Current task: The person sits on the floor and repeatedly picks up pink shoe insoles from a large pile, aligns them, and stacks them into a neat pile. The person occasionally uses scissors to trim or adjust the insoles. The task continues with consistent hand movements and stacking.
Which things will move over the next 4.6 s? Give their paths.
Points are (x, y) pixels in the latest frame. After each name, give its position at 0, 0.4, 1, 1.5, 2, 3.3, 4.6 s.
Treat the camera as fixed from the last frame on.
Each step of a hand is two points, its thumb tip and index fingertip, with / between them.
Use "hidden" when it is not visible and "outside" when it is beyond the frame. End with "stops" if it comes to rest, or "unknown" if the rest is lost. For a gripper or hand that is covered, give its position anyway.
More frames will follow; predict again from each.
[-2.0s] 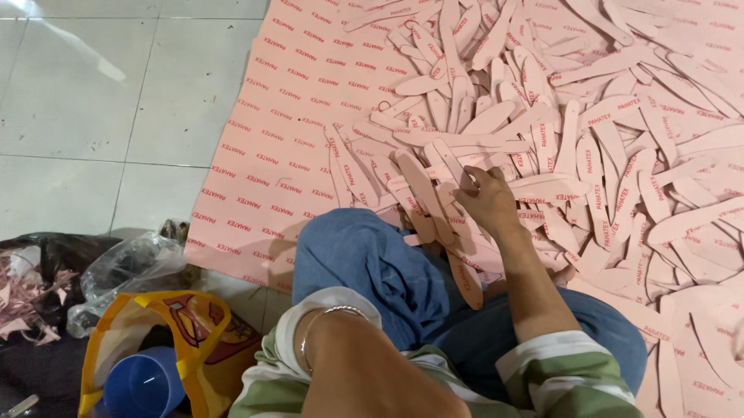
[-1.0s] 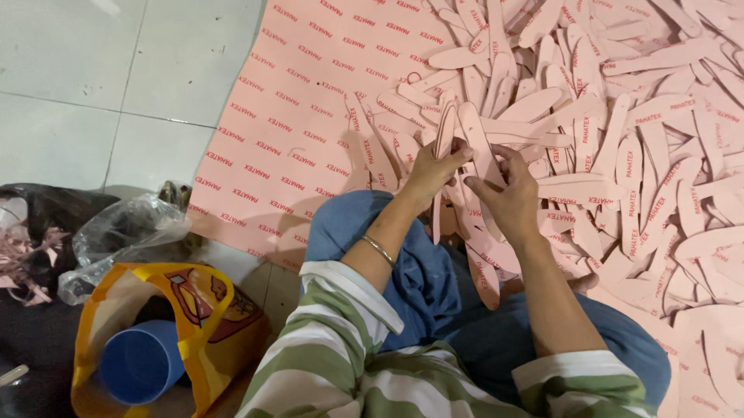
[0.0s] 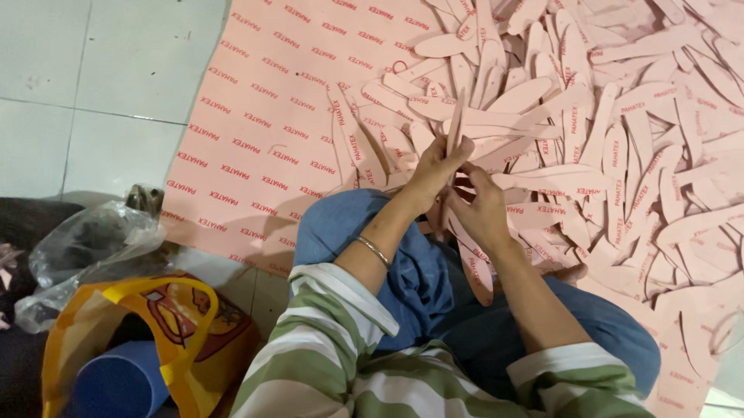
bundle of pink insoles: (451, 157) (453, 148) (454, 134) (437, 112) (484, 113) (430, 99) (404, 104)
small stack of pink insoles: hidden hidden (725, 370) (725, 370) (725, 370) (725, 370) (625, 346)
left hand: (467, 144)/(465, 146) (453, 103)/(476, 118) (463, 97)/(473, 114) (442, 65)/(444, 91) (491, 89)/(518, 91) (454, 80)/(451, 76) (428, 88)/(421, 79)
right hand: (446, 188)/(458, 162) (448, 173)/(462, 145) (466, 152)/(475, 138) (496, 159)/(506, 116) (490, 164)/(499, 146) (493, 114)/(517, 86) (606, 343)/(607, 361)

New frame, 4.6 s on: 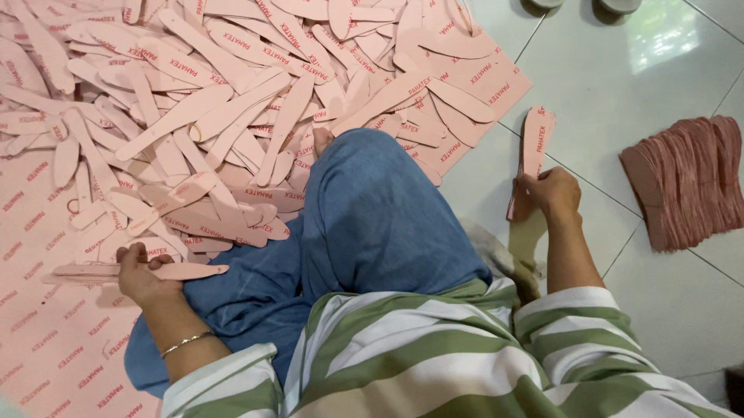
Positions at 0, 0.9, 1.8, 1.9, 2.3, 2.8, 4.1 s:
bundle of pink insoles: (139, 273) (142, 274) (152, 268) (157, 266) (174, 262) (188, 256) (192, 252)
left hand: (134, 242)/(120, 246) (134, 246)/(117, 249) (142, 239)/(127, 242) (148, 236)/(133, 240) (162, 230)/(146, 232) (170, 224)/(158, 227) (179, 220)/(167, 221)
right hand: (519, 178)/(540, 183) (564, 183)/(541, 183) (520, 167)/(540, 169) (514, 166)/(536, 167) (513, 161)/(537, 165) (518, 156)/(543, 148) (513, 167)/(532, 164)

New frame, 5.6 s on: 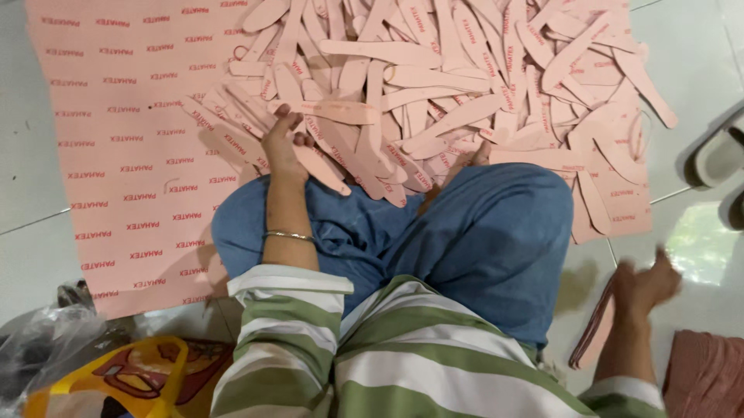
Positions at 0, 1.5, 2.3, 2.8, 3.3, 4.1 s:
bundle of pink insoles: (286, 139) (321, 103) (312, 78) (316, 79) (328, 69) (322, 88)
pink insole: hidden (366, 25) (345, 51) (352, 53) (370, 23) outside
left hand: (293, 103)/(287, 96) (308, 65)/(326, 67) (333, 57)/(331, 49) (331, 54)/(336, 46) (291, 31)/(341, 32) (312, 48)/(341, 60)
right hand: (624, 248)/(656, 241) (389, 39)/outside (368, 76)/(368, 72) (372, 72)/(369, 66) (388, 36)/(384, 24) (384, 19)/(379, 15)

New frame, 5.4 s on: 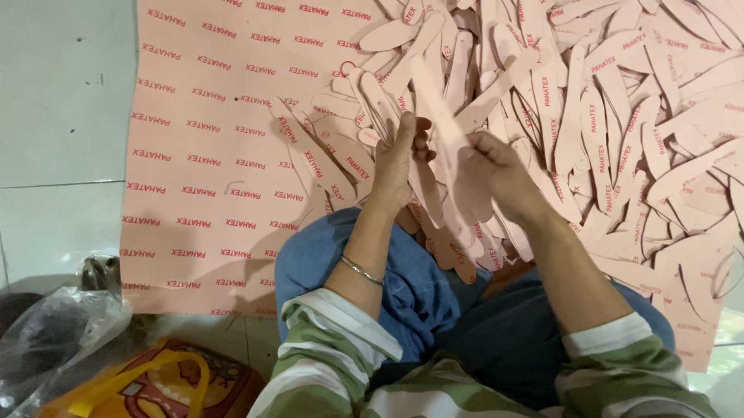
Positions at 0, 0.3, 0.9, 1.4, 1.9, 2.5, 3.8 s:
bundle of pink insoles: (401, 145) (412, 153) (444, 178) (444, 183) (438, 174) (411, 150) (425, 155)
pink insole: (451, 139) (441, 151) hidden hidden hidden hidden hidden
left hand: (412, 117)/(429, 130) (412, 119)/(443, 127) (448, 140)/(477, 161) (465, 160)/(477, 163) (453, 142)/(460, 143) (412, 117)/(447, 117) (441, 136)/(445, 141)
right hand: (465, 151)/(454, 148) (457, 157)/(444, 147) (483, 164)/(464, 157) (479, 181)/(458, 150) (488, 172)/(472, 148) (460, 173)/(464, 192) (478, 164)/(459, 148)

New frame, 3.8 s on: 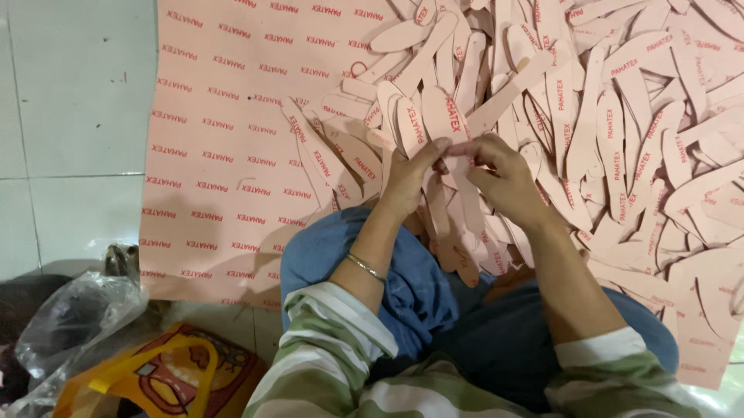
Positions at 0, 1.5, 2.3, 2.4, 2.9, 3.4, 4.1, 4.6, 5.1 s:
bundle of pink insoles: (424, 163) (448, 194) (397, 155) (411, 146) (377, 144) (364, 147) (355, 148) (359, 151) (364, 150)
left hand: (441, 144)/(446, 148) (467, 201)/(477, 191) (416, 140)/(429, 137) (413, 128)/(429, 123) (393, 125)/(391, 134) (385, 130)/(377, 138) (378, 131)/(372, 139) (381, 129)/(375, 140) (384, 130)/(378, 140)
right hand: (475, 173)/(457, 157) (496, 138)/(500, 106) (433, 197)/(454, 145) (432, 199)/(444, 168) (433, 212)/(444, 176) (447, 199)/(464, 139) (475, 215)/(491, 154) (528, 151)/(525, 117) (489, 181)/(545, 127)

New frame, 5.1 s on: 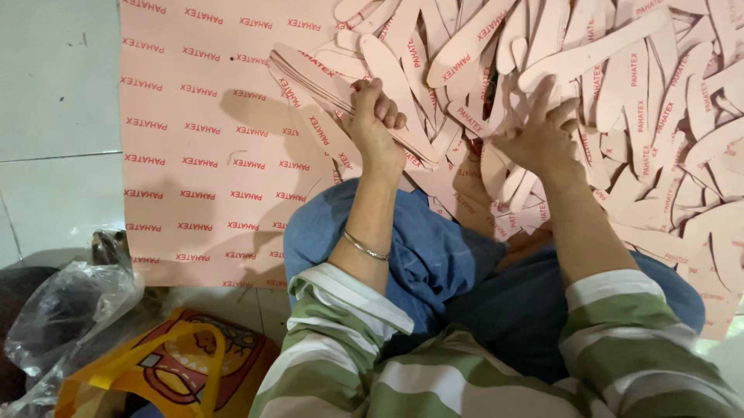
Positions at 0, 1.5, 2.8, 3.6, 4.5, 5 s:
bundle of pink insoles: (355, 107) (350, 109) (346, 101) (465, 119) (492, 161) (483, 161)
left hand: (376, 81)/(370, 94) (366, 81)/(360, 99) (360, 74)/(356, 90) (482, 108)/(493, 125) (520, 157)/(528, 185) (502, 130)/(517, 181)
right hand: (495, 138)/(557, 72) (594, 106)/(602, 68) (375, 27)/(370, 1) (571, 138)/(570, 107) (551, 100)/(554, 77) (542, 97)/(548, 71)

